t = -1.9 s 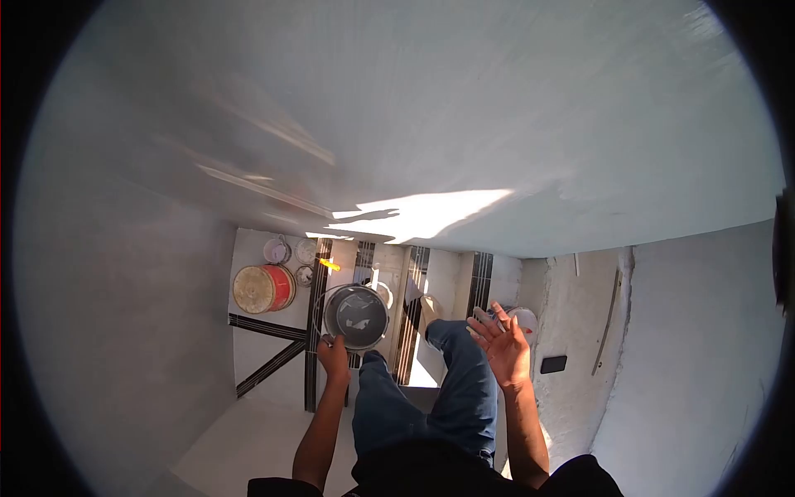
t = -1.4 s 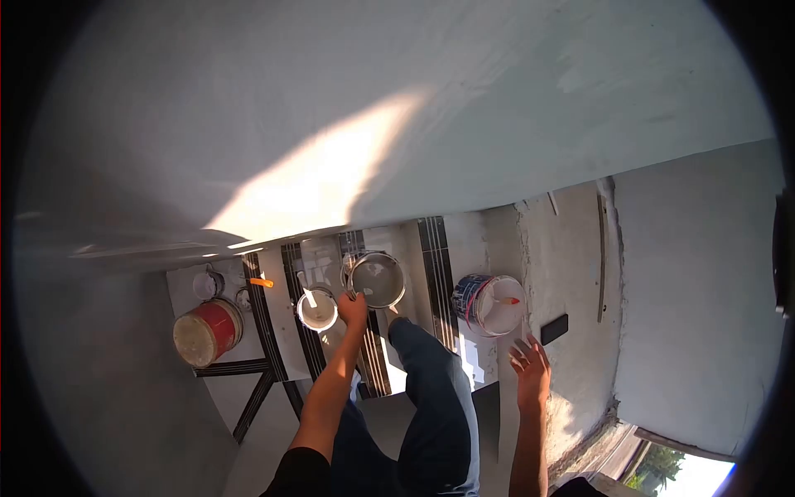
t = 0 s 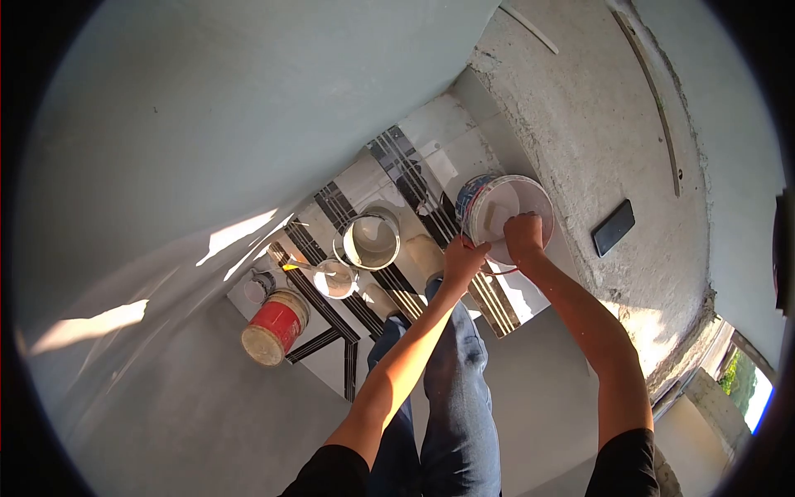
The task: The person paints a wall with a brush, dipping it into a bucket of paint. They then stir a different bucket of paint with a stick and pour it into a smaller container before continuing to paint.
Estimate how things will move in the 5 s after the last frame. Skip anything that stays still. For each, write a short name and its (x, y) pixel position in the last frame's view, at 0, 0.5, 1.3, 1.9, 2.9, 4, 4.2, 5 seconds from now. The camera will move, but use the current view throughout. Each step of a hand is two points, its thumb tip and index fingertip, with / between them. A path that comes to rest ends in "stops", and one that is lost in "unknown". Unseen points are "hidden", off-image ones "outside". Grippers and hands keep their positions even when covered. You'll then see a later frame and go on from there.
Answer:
blue-labelled paint bucket with red handle: (507, 217) (497, 216) outside hidden hidden hidden hidden hidden
wide white paintbrush: (499, 220) (492, 228) outside hidden hidden hidden hidden hidden
left hand: (487, 244)/(473, 248) (482, 245)/(469, 238) outside unknown
right hand: (518, 234)/(517, 231) (504, 239)/(512, 222) outside unknown

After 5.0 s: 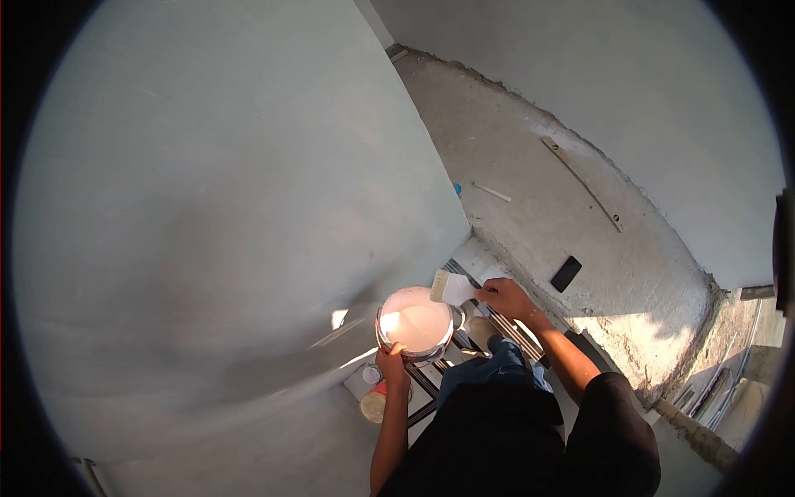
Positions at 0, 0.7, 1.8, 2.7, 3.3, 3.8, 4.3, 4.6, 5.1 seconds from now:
blue-labelled paint bucket with red handle: (415, 323) (398, 356) (396, 365) (386, 381) (389, 373) (393, 366) (394, 366) (393, 374) (385, 385)
wide white paintbrush: (456, 290) (449, 190) (431, 162) (460, 225) (456, 201) (428, 133) outside outside (437, 185)
left hand: (402, 343)/(392, 349) (386, 380)/(376, 382) (386, 388)/(380, 382) (378, 405)/(371, 403) (381, 398)/(374, 393) (384, 390)/(379, 388) (387, 389)/(382, 386) (387, 397)/(382, 398) (380, 405)/(374, 409)
right hand: (477, 293)/(482, 295) (470, 206)/(470, 216) (453, 180)/(453, 192) (472, 234)/(476, 241) (467, 211)/(472, 219) (456, 150)/(456, 165) outside outside/(351, 7) (457, 204)/(459, 215)

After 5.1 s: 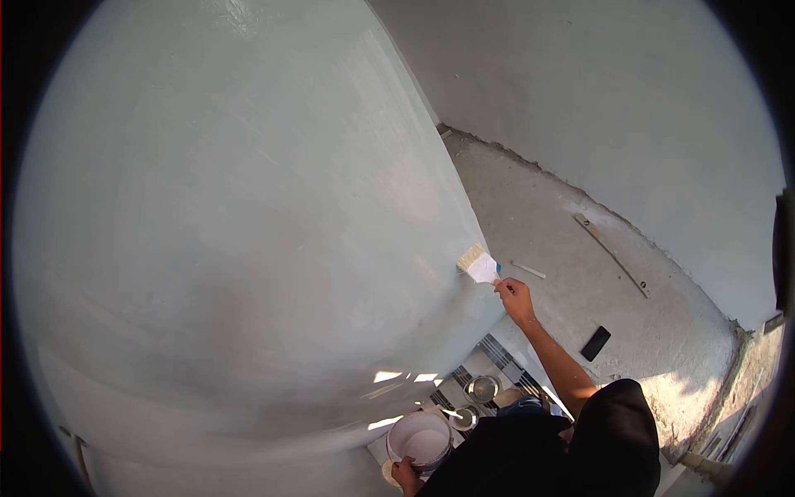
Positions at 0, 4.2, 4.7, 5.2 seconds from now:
blue-labelled paint bucket with red handle: (419, 441) hidden (430, 438) (458, 431)
wide white paintbrush: (481, 266) hidden (489, 289) (504, 314)

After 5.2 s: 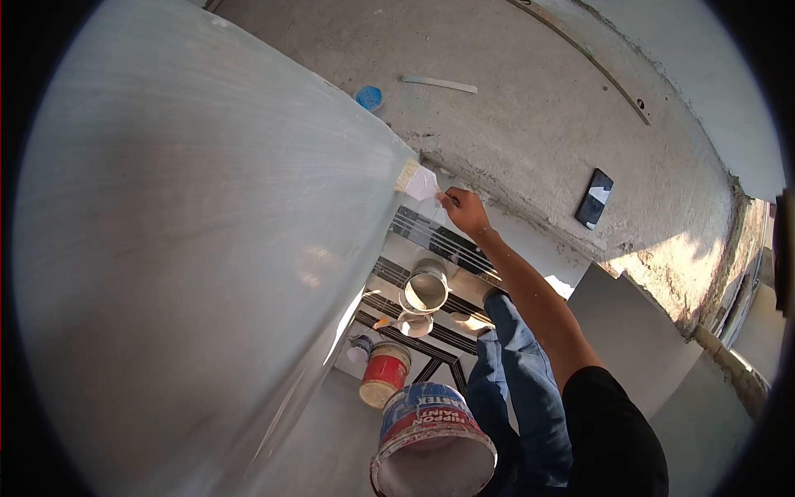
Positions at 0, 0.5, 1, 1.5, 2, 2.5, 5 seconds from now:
blue-labelled paint bucket with red handle: (432, 447) (426, 454) (435, 454) (432, 459) outside outside hidden
wide white paintbrush: (421, 183) (415, 168) (333, 182) (423, 194) (281, 336) hidden hidden
left hand: outside/(395, 481) outside/(393, 482) (421, 495)/(402, 479) outside/(404, 486) outside outside unknown
right hand: (439, 196)/(446, 203) (434, 178)/(444, 190) (443, 219)/(434, 236) (435, 203)/(443, 213) (378, 380)/(409, 378) unknown

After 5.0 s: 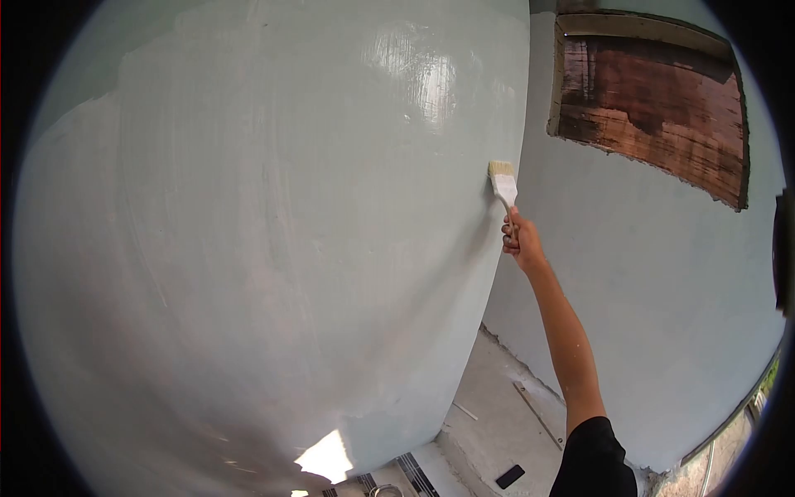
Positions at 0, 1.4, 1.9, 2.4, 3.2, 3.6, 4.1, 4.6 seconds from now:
blue-labelled paint bucket with red handle: hidden hidden hidden outside (366, 479) (392, 477) (405, 477) (399, 488)
wide white paintbrush: hidden hidden hidden (466, 367) (384, 479) (386, 470) (392, 467) (410, 481)

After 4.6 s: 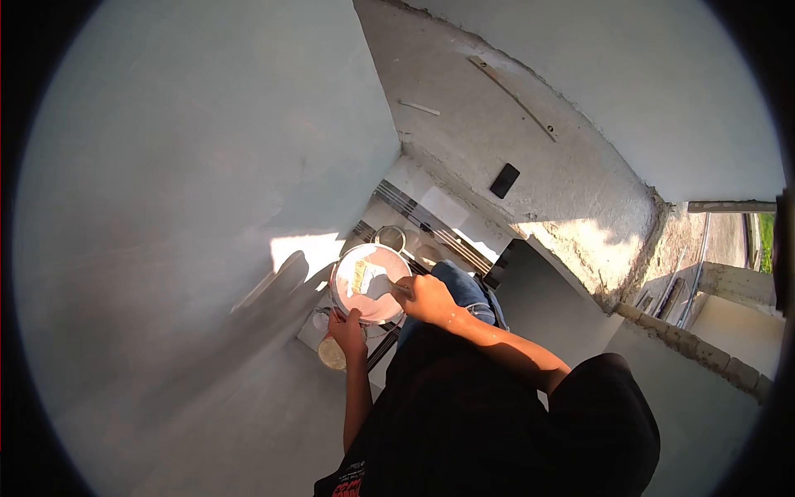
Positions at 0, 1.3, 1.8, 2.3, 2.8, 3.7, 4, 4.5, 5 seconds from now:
blue-labelled paint bucket with red handle: (371, 283) (365, 244) (373, 234) (378, 259) (378, 272) (379, 276) stops
wide white paintbrush: (373, 281) (383, 227) (400, 181) (387, 155) (391, 165) (398, 159) (394, 150) (401, 159) (397, 146)
left hand: (357, 310)/(350, 313) (353, 266)/(346, 275) (365, 250)/(360, 246) (370, 273)/(365, 271) (371, 288)/(364, 285) (373, 291)/(365, 287) stops
right hand: (394, 294)/(398, 289) (407, 227)/(406, 228) (412, 188)/(413, 190) (401, 164)/(402, 166) (396, 171)/(400, 172) (404, 163)/(408, 164) (407, 158)/(408, 160) (408, 164)/(411, 164) (407, 153)/(409, 154)

